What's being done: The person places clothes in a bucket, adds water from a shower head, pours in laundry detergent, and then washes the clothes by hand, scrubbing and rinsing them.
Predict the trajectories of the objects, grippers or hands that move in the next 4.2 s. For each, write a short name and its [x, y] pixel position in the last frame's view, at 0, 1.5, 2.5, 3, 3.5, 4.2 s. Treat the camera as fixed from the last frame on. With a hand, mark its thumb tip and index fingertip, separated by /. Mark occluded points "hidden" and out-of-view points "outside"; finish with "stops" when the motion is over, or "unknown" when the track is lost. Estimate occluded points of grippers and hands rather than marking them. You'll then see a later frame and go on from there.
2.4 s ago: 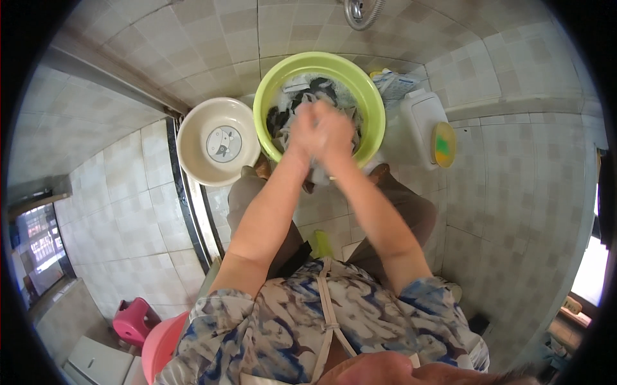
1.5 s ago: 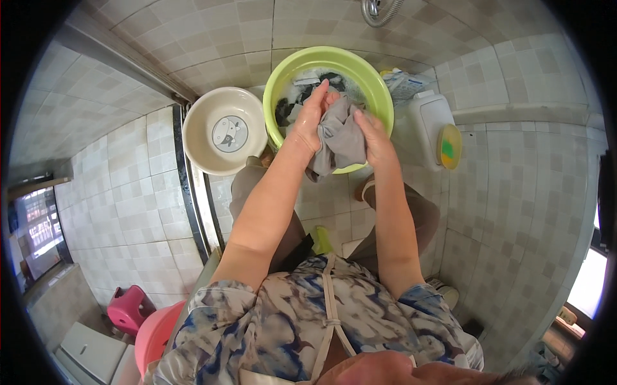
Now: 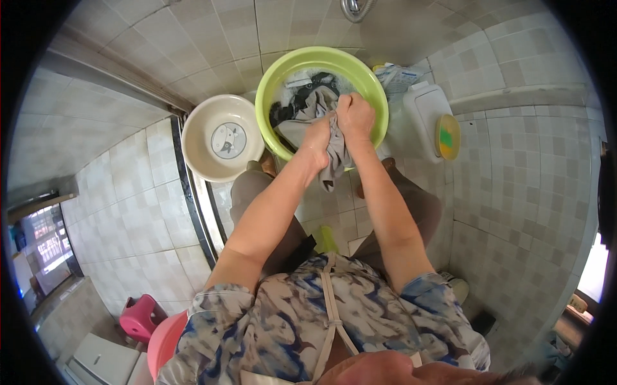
grey garment: [326, 135] [420, 118] [409, 117] [378, 114] [366, 110] [361, 116]
left hand: [326, 110]/[338, 112] [379, 108]/[372, 96] [359, 72]/[373, 59] [318, 84]/[330, 79] [322, 89]/[329, 80] [326, 92]/[342, 88]
right hand: [338, 102]/[339, 105] [475, 44]/[461, 53] [463, 113]/[456, 107] [472, 108]/[468, 95] [457, 110]/[451, 99] [393, 98]/[386, 93]

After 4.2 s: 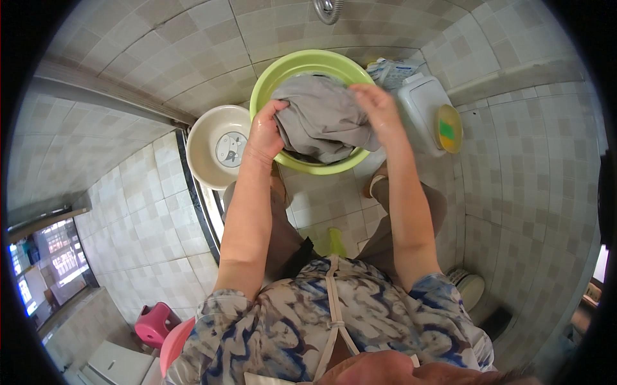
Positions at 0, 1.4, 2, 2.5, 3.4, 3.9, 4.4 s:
grey garment: [323, 117] [351, 106] [346, 106] [340, 120] [312, 119] [332, 114] [313, 119]
green soap bar: [444, 128] [440, 117] [430, 97] [404, 102] [343, 117] [353, 110] [363, 103]
left hand: [283, 100]/[300, 94] [325, 80]/[340, 82] [322, 82]/[340, 85] [287, 101]/[307, 92] [294, 93]/[305, 96] [276, 100]/[294, 93] [279, 89]/[303, 84]
right hand: [355, 95]/[349, 91] [442, 121]/[443, 111] [422, 98]/[420, 85] [293, 101]/[289, 95] [332, 94]/[333, 101] [272, 108]/[274, 105] [369, 87]/[354, 90]

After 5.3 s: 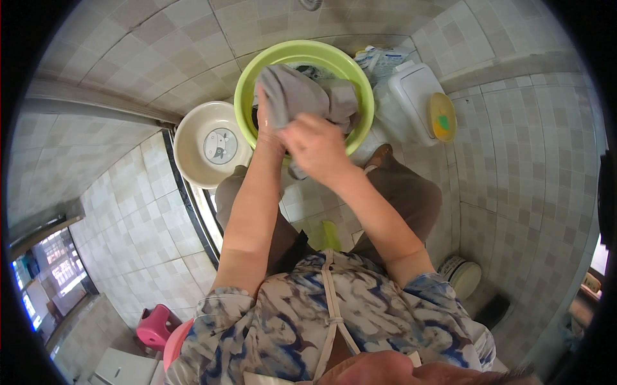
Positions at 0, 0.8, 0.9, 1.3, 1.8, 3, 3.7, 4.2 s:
grey garment: [307, 99] [331, 112] [324, 111] [317, 108] [324, 112] [309, 115] [308, 137] [305, 126]
green soap bar: hidden hidden hidden [405, 143] hidden [415, 111] stops
left hand: [264, 84]/[287, 81] [294, 83]/[319, 75] [283, 84]/[305, 75] [274, 79]/[293, 66] [307, 93]/[307, 93] [281, 84]/[287, 91] [284, 92]/[304, 97] [285, 87]/[296, 92]
right hand: [289, 132]/[300, 137] [373, 65]/[369, 75] [406, 73]/[400, 86] [389, 119]/[386, 120] [362, 106]/[360, 104] [351, 81]/[347, 88] [291, 94]/[293, 108] [313, 99]/[313, 110]

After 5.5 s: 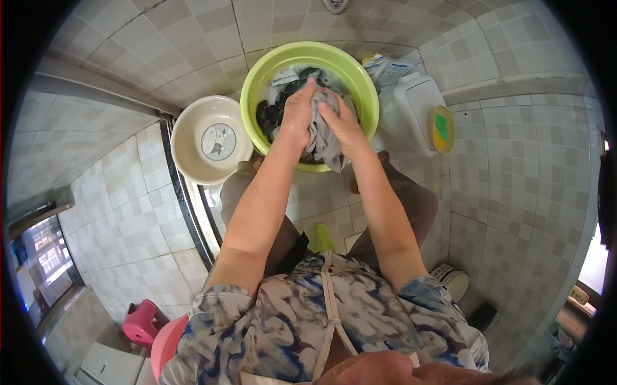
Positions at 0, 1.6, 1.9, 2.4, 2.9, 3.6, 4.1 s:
grey garment: [326, 130] [339, 116] [340, 118] [381, 95] [368, 92] [337, 111] [324, 135]
left hand: [314, 81]/[325, 88] [306, 96]/[320, 97] [326, 85]/[340, 84] [311, 82]/[315, 86] [287, 81]/[296, 80] [299, 73]/[317, 73] [305, 113]/[312, 110]
right hand: [322, 101]/[325, 90] [304, 107]/[318, 99] [358, 70]/[361, 74] [444, 58]/[421, 51] [452, 62]/[430, 55] [345, 101]/[346, 91] [296, 141]/[311, 125]

